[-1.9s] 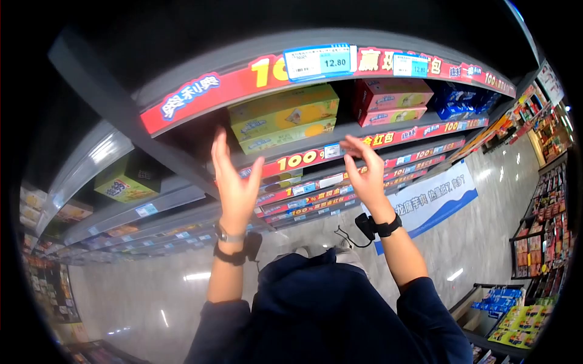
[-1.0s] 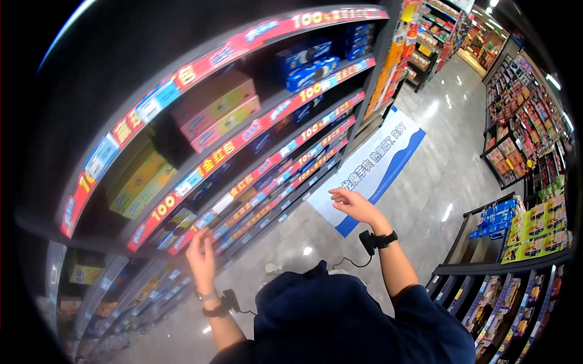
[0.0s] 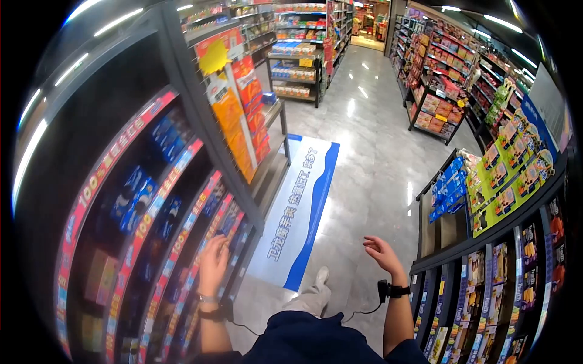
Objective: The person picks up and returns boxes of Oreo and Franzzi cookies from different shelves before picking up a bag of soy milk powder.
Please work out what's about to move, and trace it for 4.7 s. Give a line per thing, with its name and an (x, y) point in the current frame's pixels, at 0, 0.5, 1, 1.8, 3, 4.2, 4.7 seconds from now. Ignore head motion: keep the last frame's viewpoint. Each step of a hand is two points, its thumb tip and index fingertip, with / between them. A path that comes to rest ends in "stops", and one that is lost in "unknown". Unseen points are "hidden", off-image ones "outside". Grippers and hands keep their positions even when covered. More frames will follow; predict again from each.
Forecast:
left hand: (225, 247)/(225, 238) (325, 164)/(326, 157) (382, 150)/(384, 144) (466, 166)/(468, 164) (471, 203)/(476, 204) (452, 220)/(454, 222) (460, 234)/(463, 238)
right hand: (365, 247)/(363, 237) (426, 200)/(427, 192) (460, 211)/(460, 207) (488, 200)/(489, 196) (512, 287)/(519, 290) (450, 330)/(466, 336) (422, 341)/(429, 354)

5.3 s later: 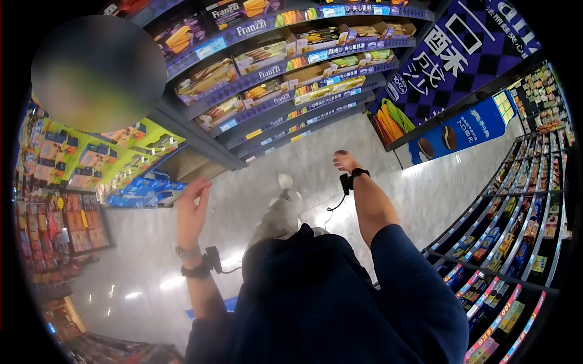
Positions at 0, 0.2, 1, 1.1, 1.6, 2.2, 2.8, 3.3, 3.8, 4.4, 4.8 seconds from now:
left hand: (206, 187)/(207, 178) (227, 166)/(229, 158) (322, 66)/(327, 61) (325, 58)/(332, 51) (317, 31)/(322, 25) (338, 28)/(340, 23) (348, 25)/(349, 22) (342, 23)/(343, 20) (340, 21)/(339, 20) (341, 20)/(337, 19) (346, 24)/(337, 19)
right hand: (333, 152)/(333, 152) (330, 163)/(330, 163) (407, 136)/(404, 137) (400, 120)/(401, 120) (403, 17)/(402, 14) outside outside stops

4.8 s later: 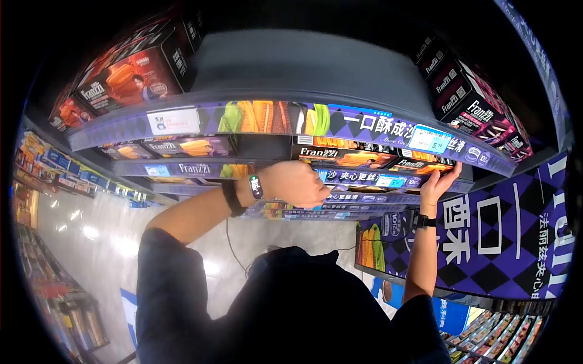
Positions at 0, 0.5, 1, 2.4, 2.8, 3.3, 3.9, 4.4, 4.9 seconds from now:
black and orange Franzzi cookie box: (343, 152) (343, 152) (343, 152) (383, 159) (345, 151) (344, 146) (338, 139) (372, 146) (340, 128)
black and orange Franzzi cookie box: (422, 164) (422, 164) (422, 164) (434, 168) (430, 171) (426, 158) (436, 158) (431, 161) (433, 154)
left hand: (318, 198)/(310, 186) (320, 202)/(313, 188) (338, 167)/(341, 148) (368, 159)/(373, 126) (330, 151)/(333, 121) (328, 155)/(328, 115) (325, 148)/(313, 122) (362, 151)/(363, 122) (323, 129)/(341, 116)
right hand: (437, 167)/(459, 154) (436, 166)/(456, 154) (430, 151)/(436, 139) (431, 136)/(439, 125) (422, 147)/(429, 134) (421, 168)/(428, 129) (426, 161)/(432, 129) (410, 160)/(417, 126) (422, 152)/(421, 130)

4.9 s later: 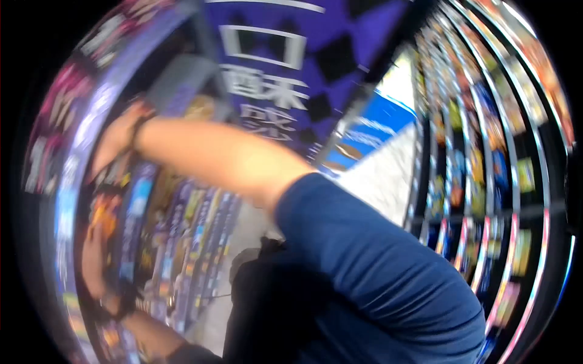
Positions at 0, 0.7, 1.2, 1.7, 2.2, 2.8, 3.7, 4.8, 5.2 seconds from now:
black and orange Franzzi cookie box: (105, 223) hidden hidden hidden (97, 227) (105, 221) (108, 216) (101, 234) (101, 234)
black and orange Franzzi cookie box: (126, 138) (128, 124) (125, 128) (127, 130) (130, 131) (126, 141) (138, 141) (123, 148) (123, 148)
left hand: (103, 241)/(97, 219) (100, 203)/(94, 204) (101, 213)/(90, 212) (101, 216)/(86, 215) (97, 223)/(85, 220) (104, 223)/(91, 219) (103, 225)/(99, 224) outside outside
right hand: (97, 183)/(94, 162) (79, 190)/(75, 165) (70, 228)/(60, 207) (70, 263)/(56, 251) (72, 253)/(58, 248) (82, 157)/(84, 139) (96, 160)/(94, 149) (127, 342)/(121, 342) (162, 348)/(151, 346)

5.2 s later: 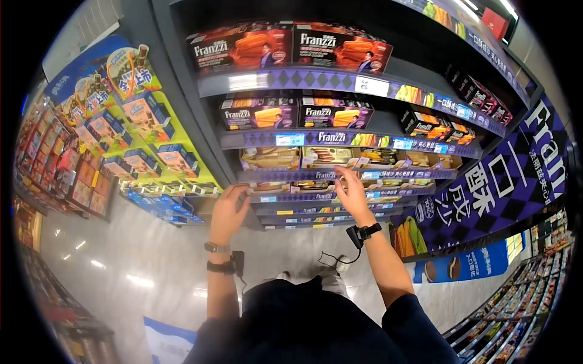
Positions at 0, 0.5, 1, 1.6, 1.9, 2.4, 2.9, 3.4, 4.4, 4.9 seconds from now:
left hand: (250, 197)/(248, 187) (226, 177)/(224, 171) (245, 182)/(245, 176) (240, 175)/(241, 166) (244, 175)/(243, 168) (248, 170)/(248, 162) (262, 164)/(262, 157) (279, 178)/(283, 172) (296, 177)/(298, 174) (293, 177)/(294, 175)
right hand: (338, 178)/(337, 165) (319, 196)/(316, 188) (346, 196)/(341, 189) (344, 193)/(341, 187) (340, 194)/(336, 188) (343, 188)/(339, 183) (353, 175)/(348, 169) (342, 151)/(339, 146) (341, 153)/(337, 151) (333, 162)/(328, 158)

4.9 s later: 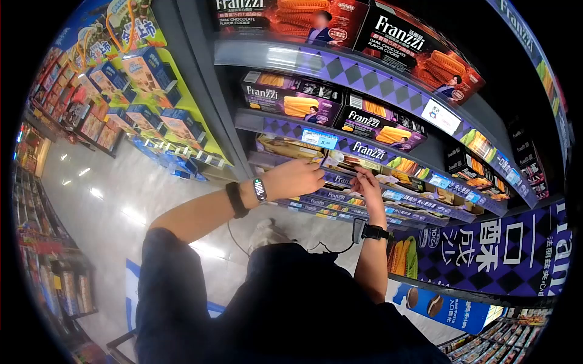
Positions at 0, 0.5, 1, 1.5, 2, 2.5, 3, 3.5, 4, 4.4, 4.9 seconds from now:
left hand: (310, 182)/(312, 179) (309, 181)/(311, 177) (306, 183)/(309, 180) (292, 158)/(288, 140) (296, 152)/(285, 140) (298, 155)/(290, 140) (290, 180)/(298, 164) (275, 177)/(284, 157) (284, 173)/(287, 155) stops
right hand: (359, 171)/(355, 165) (357, 174)/(352, 168) (358, 174)/(353, 167) (358, 174)/(354, 169) (352, 178)/(352, 171) (349, 179)/(351, 171) (354, 179)/(355, 172) (351, 180)/(352, 169) (345, 188)/(350, 169) (345, 189)/(350, 170) unknown

